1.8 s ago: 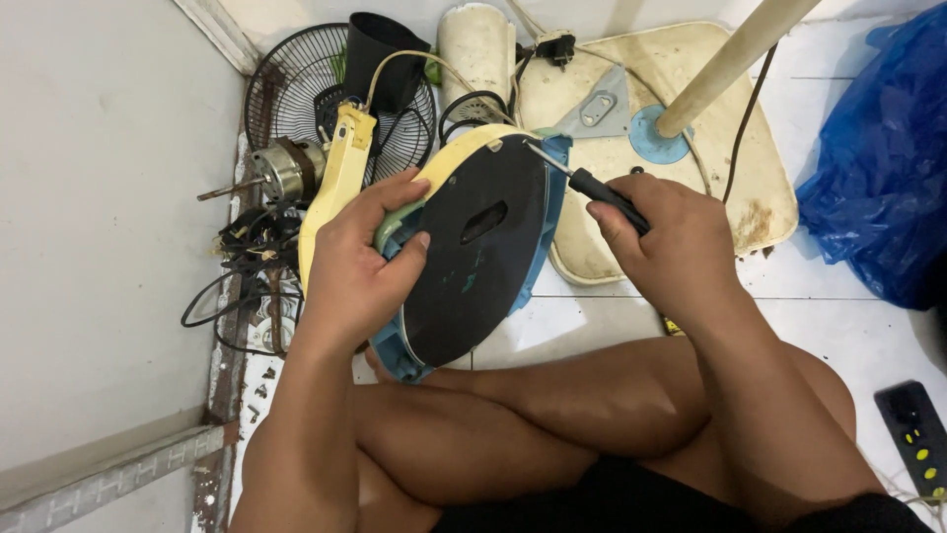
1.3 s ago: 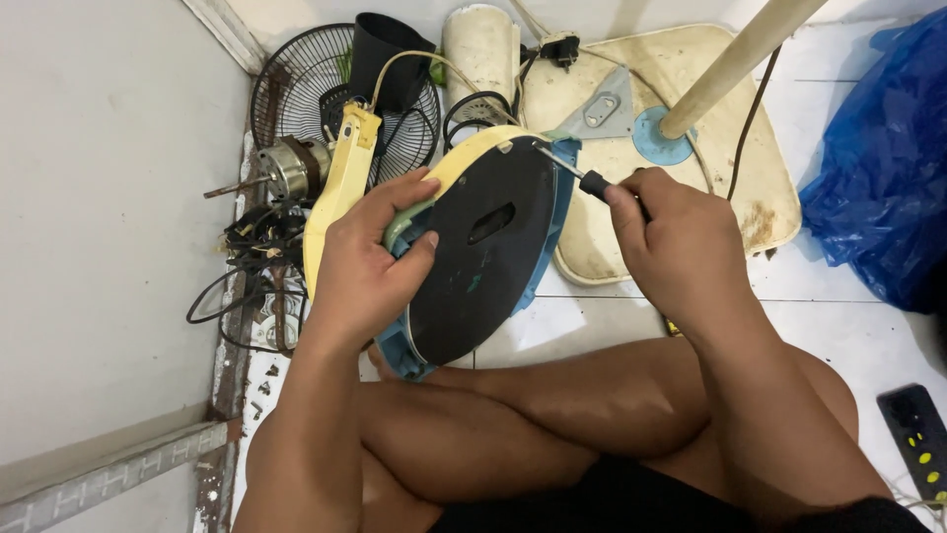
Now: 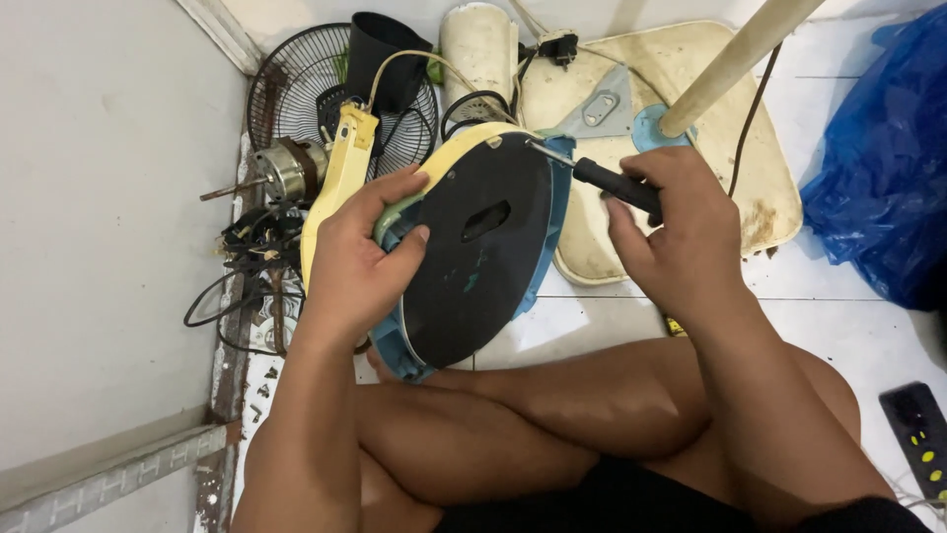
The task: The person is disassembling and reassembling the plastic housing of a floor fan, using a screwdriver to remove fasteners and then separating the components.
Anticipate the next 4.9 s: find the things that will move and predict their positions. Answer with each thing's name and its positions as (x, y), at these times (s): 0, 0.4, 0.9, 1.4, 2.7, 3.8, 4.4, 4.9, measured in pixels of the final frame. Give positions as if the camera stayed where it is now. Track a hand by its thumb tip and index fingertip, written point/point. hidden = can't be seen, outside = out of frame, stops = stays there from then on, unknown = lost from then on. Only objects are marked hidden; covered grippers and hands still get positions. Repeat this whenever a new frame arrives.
black-handled screwdriver: (595, 175) (598, 176) (591, 178) (591, 193) (733, 111) (545, 294) (593, 204) (524, 236)
black oval base plate: (475, 252) (474, 255) (472, 255) (472, 257) (477, 265) (426, 239) (439, 241) (461, 258)
cream oval fan base housing: (457, 221) (456, 224) (453, 225) (453, 226) (458, 235) (408, 217) (417, 212) (437, 212)
blue U-shaped side bracket: (388, 326) (387, 330) (384, 331) (385, 330) (384, 338) (352, 308) (369, 333) (390, 361)
blue U-shaped side bracket: (555, 225) (553, 228) (551, 229) (550, 231) (558, 240) (500, 205) (508, 209) (530, 209)
left hand: (420, 238)/(424, 180) (423, 237)/(425, 181) (418, 237)/(420, 182) (418, 235)/(421, 180) (418, 251)/(427, 192) (359, 223)/(351, 172) (386, 229)/(379, 174) (415, 248)/(417, 197)
right hand: (617, 192)/(627, 158) (595, 194)/(640, 154) (613, 195)/(622, 165) (612, 222)/(604, 184) (684, 133)/(696, 128) (564, 308)/(558, 298) (615, 241)/(610, 198) (548, 258)/(536, 234)

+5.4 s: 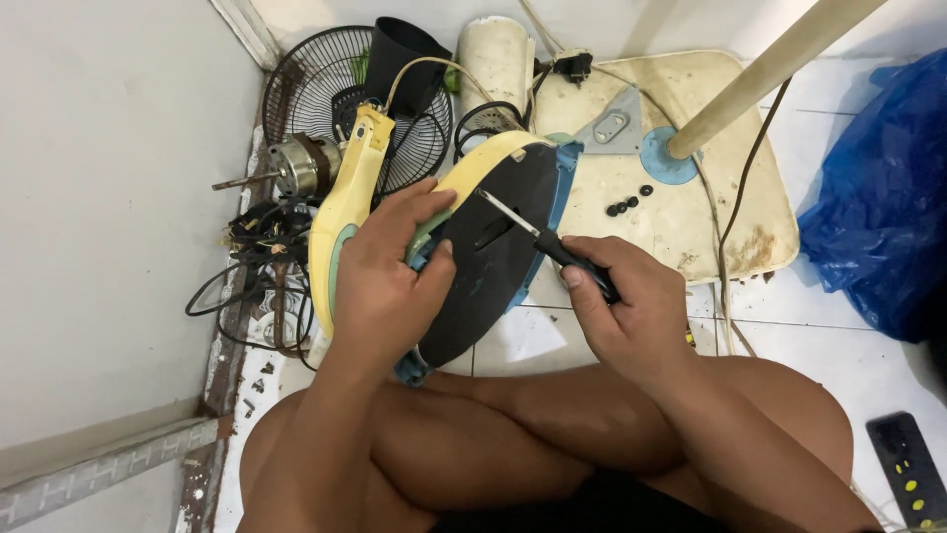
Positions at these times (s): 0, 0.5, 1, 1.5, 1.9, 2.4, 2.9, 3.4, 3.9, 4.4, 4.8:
black-handled screwdriver: (550, 246) (553, 245) (552, 245) (553, 249) (571, 243) (572, 249) (590, 251) (588, 256) (578, 251) (585, 241) (593, 252)
black oval base plate: (488, 259) (490, 259) (490, 260) (490, 260) (500, 263) (503, 263) (519, 265) (516, 266) (507, 262) (510, 262) (520, 265)
cream oval fan base housing: (466, 210) (467, 209) (468, 210) (467, 209) (477, 211) (480, 209) (498, 208) (496, 206) (486, 205) (489, 205) (498, 207)
blue U-shaped side bracket: (559, 215) (562, 214) (562, 215) (563, 215) (569, 212) (574, 212) (590, 216) (589, 218) (587, 216) (591, 212) (598, 211)
left hand: (445, 243)/(453, 194) (445, 247)/(456, 196) (446, 249)/(457, 197) (448, 249)/(459, 197) (459, 250)/(474, 201) (465, 249)/(479, 203) (480, 254)/(497, 207) (477, 253)/(493, 204) (468, 255)/(475, 200) (472, 249)/(487, 198) (481, 255)/(496, 207)
right hand: (577, 267)/(566, 247) (582, 264)/(568, 248) (587, 258)/(566, 247) (570, 269)/(563, 252) (611, 245)/(578, 244) (609, 253)/(575, 250) (593, 269)/(607, 226) (608, 281)/(611, 273) (609, 283)/(628, 250) (613, 259)/(605, 240) (608, 268)/(601, 226)

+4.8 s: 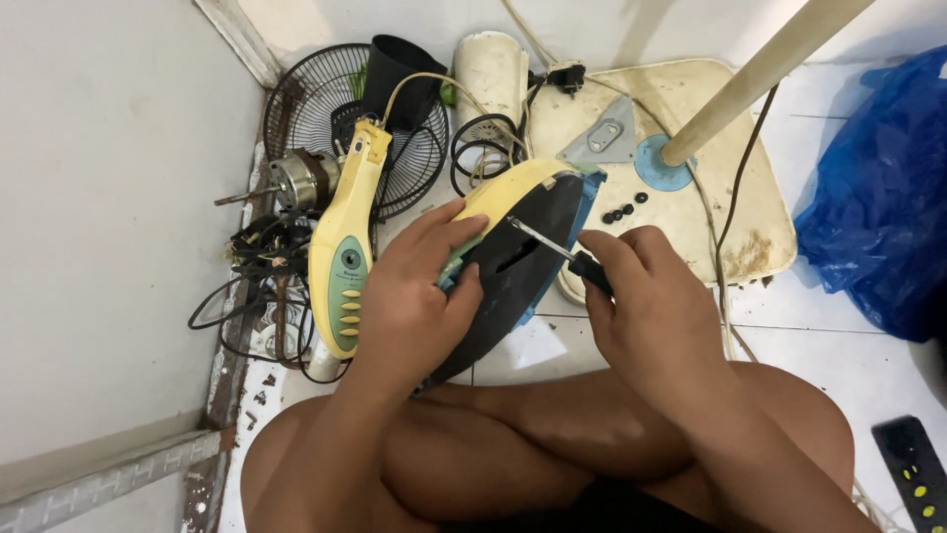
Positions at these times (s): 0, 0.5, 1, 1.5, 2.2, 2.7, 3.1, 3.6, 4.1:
black-handled screwdriver: (579, 262) (581, 255) (548, 244) (538, 272) (669, 219) (663, 207) (651, 203) (678, 188) (672, 194)
black oval base plate: (511, 277) (519, 276) (511, 281) (509, 281) (458, 230) (465, 206) (457, 241) (441, 249) (441, 249)
cream oval fan base housing: (488, 221) (497, 224) (503, 222) (503, 218) (452, 226) (461, 205) (456, 242) (433, 262) (433, 262)
blue U-shaped side bracket: hidden hidden hidden hidden (368, 245) (385, 216) (383, 233) (363, 226) (363, 226)
blue U-shaped side bracket: (580, 222) (586, 221) (599, 194) (602, 189) (538, 216) (534, 199) (525, 244) (514, 254) (514, 254)
left hand: (470, 268)/(483, 221) (475, 269)/(492, 225) (481, 272)/(498, 228) (480, 272)/(498, 224) (407, 172)/(397, 127) (421, 119)/(415, 85) (432, 142)/(430, 115) (453, 134)/(464, 105) (531, 334)/(534, 343)
right hand: (595, 277)/(585, 236) (581, 264)/(584, 252) (525, 235)/(531, 226) (536, 238)/(531, 235) (656, 196)/(653, 197) (650, 193)/(646, 188) (641, 191)/(633, 186) (650, 194)/(651, 178) (643, 201)/(643, 192)

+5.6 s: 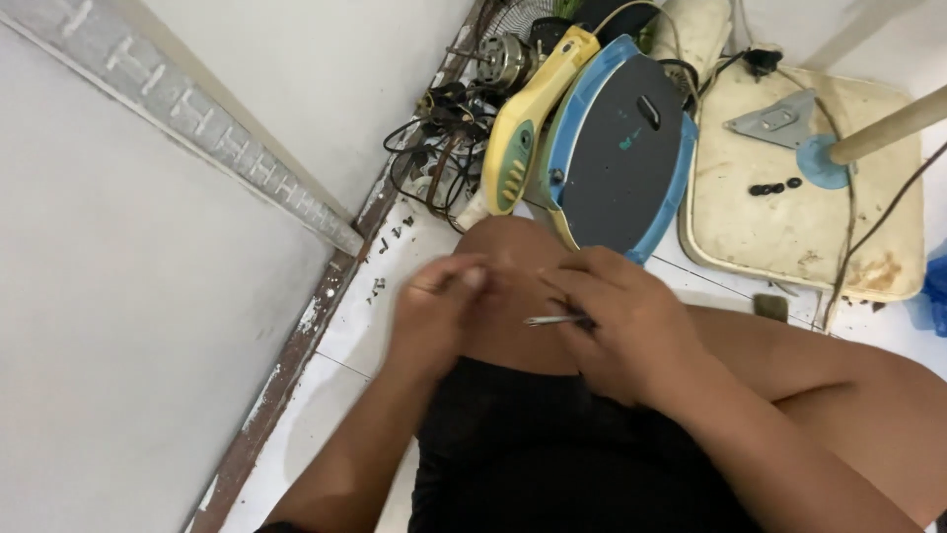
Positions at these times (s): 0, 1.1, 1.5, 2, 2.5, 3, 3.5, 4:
black-handled screwdriver: (570, 318) (772, 204) (671, 229) (705, 226) (697, 233) (730, 217) (760, 193) (787, 150)
black oval base plate: (624, 155) (624, 155) (605, 173) (616, 176) (614, 176) (646, 155) (672, 113) (691, 27)
blue U-shaped side bracket: (570, 118) (570, 118) (572, 92) (546, 121) (541, 125) (559, 114) (566, 85) (555, 14)
blue U-shaped side bracket: (676, 190) (676, 190) (663, 207) (687, 208) (681, 207) (712, 194) (743, 160) (760, 109)
left hand: (478, 272)/(483, 261) (430, 220)/(418, 201) (607, 113)/(566, 94) (592, 140)/(549, 119) (583, 138)/(542, 119) (612, 127)/(572, 108) (620, 102)/(595, 85) (606, 46)/(578, 32)
right hand: (551, 312)/(547, 277) (746, 211)/(748, 195) (660, 226)/(667, 235) (672, 218)/(691, 214) (671, 215)/(686, 214) (696, 207)/(718, 199) (728, 181)/(751, 170) (761, 145)/(778, 127)

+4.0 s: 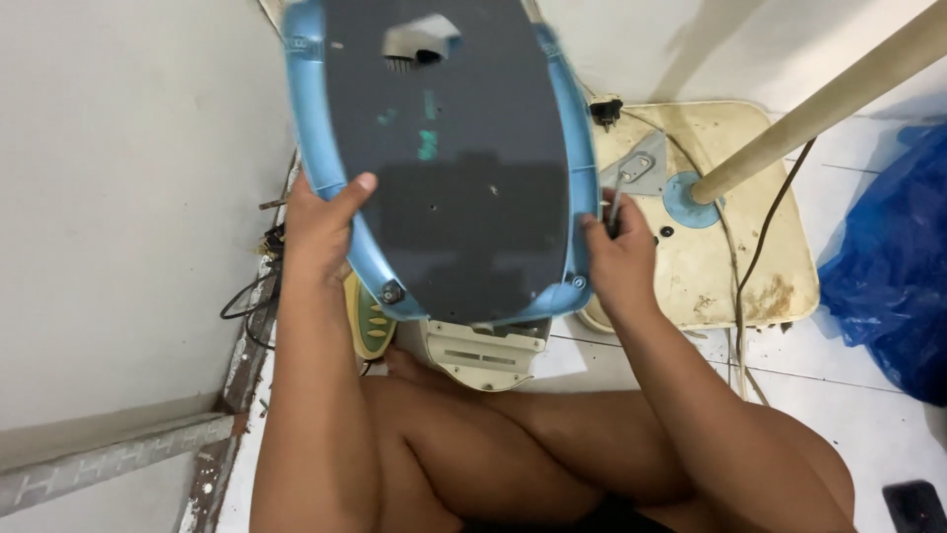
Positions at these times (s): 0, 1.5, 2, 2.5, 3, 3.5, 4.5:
black-handled screwdriver: (614, 218) (694, 214) (605, 267) (618, 250) (605, 244) (596, 235) (569, 262)
black oval base plate: (451, 141) (297, 7) (275, 6) stops
cream oval fan base housing: (481, 343) (481, 343) (481, 343) (481, 343) (481, 343) (481, 343) (502, 278)
blue U-shaped side bracket: (320, 148) (226, 56) (208, 65) stops
blue U-shaped side bracket: (582, 166) (669, 157) (570, 194) (358, 20) (341, 17) (361, 30) (371, 115)
left hand: (377, 177)/(348, 164) (300, 80)/(212, 91) (606, 261)/(560, 203) (393, 27)/outside (368, 40)/(318, 14) (392, 69)/(361, 22) (451, 233)/(418, 234)
right hand: (586, 220)/(598, 193) (660, 220)/(682, 191) (582, 259)/(598, 231) (586, 254)/(600, 212) (582, 247)/(587, 209) (574, 249)/(580, 224) (556, 268)/(561, 251)

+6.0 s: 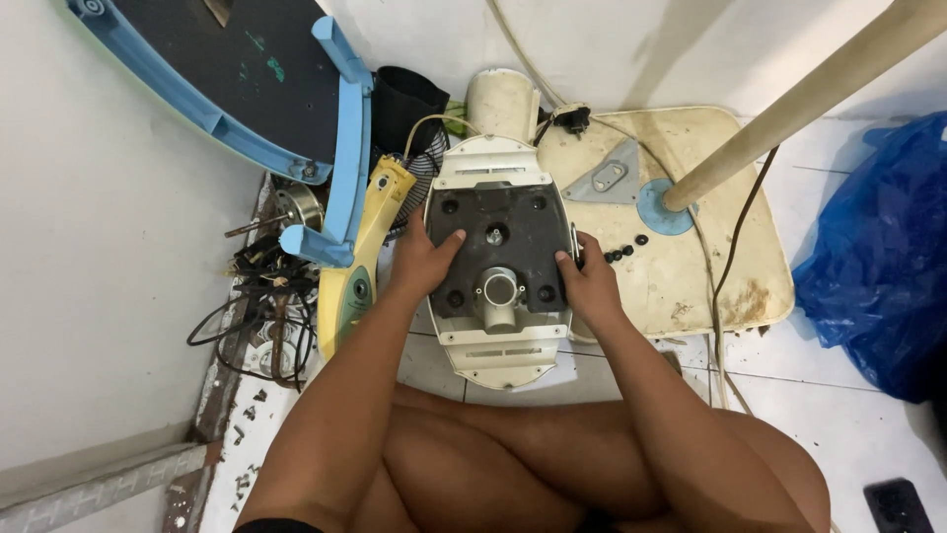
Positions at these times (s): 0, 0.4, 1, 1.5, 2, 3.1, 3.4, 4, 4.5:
black-handled screwdriver: (577, 252) (577, 253) (582, 257) (584, 259) (579, 261) (595, 243) (604, 238) (754, 199) (723, 204)
cream oval fan base housing: (499, 264) (497, 266) (504, 274) (511, 288) (508, 295) (524, 288) stops
cream vented end cover: (491, 163) (489, 166) (496, 172) (502, 194) (501, 201) (513, 199) (530, 193) (665, 154) (680, 178)
left hand: (458, 228)/(424, 208) (458, 225)/(421, 209) (475, 240)/(434, 210) (484, 257)/(439, 227) (501, 306)/(497, 238) (497, 211)/(496, 225) (506, 189)/(507, 191) (652, 189)/(663, 178) (622, 236)/(624, 218)
right hand: (560, 257)/(572, 237) (561, 253)/(572, 238) (568, 259)/(580, 250) (578, 268)/(585, 259) (572, 268)/(581, 262) (578, 254)/(594, 243) (586, 246)/(601, 235) (728, 202)/(739, 186) (696, 210)/(708, 196)

